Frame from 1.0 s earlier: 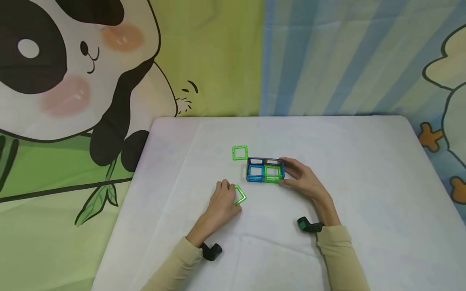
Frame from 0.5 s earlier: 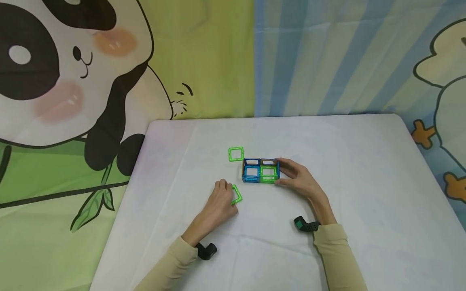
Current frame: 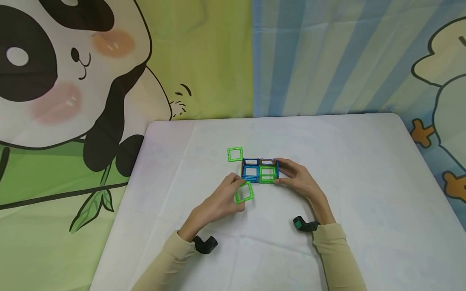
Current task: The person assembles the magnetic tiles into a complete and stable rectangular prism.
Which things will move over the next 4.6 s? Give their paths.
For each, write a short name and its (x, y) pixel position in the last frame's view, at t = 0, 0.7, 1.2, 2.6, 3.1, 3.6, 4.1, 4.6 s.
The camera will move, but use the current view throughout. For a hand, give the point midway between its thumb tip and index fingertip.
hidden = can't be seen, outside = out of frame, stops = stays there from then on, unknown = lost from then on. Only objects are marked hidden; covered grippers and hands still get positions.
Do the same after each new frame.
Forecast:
green square magnetic tile: (244, 192) (266, 167) (270, 166) stops
green square magnetic tile: (235, 154) (235, 154) (235, 154) hidden (236, 155) (235, 156) (235, 155) (248, 162)
left hand: (243, 194) (266, 169) (271, 167) (246, 154) (236, 154) (234, 155) (236, 155) (250, 164)

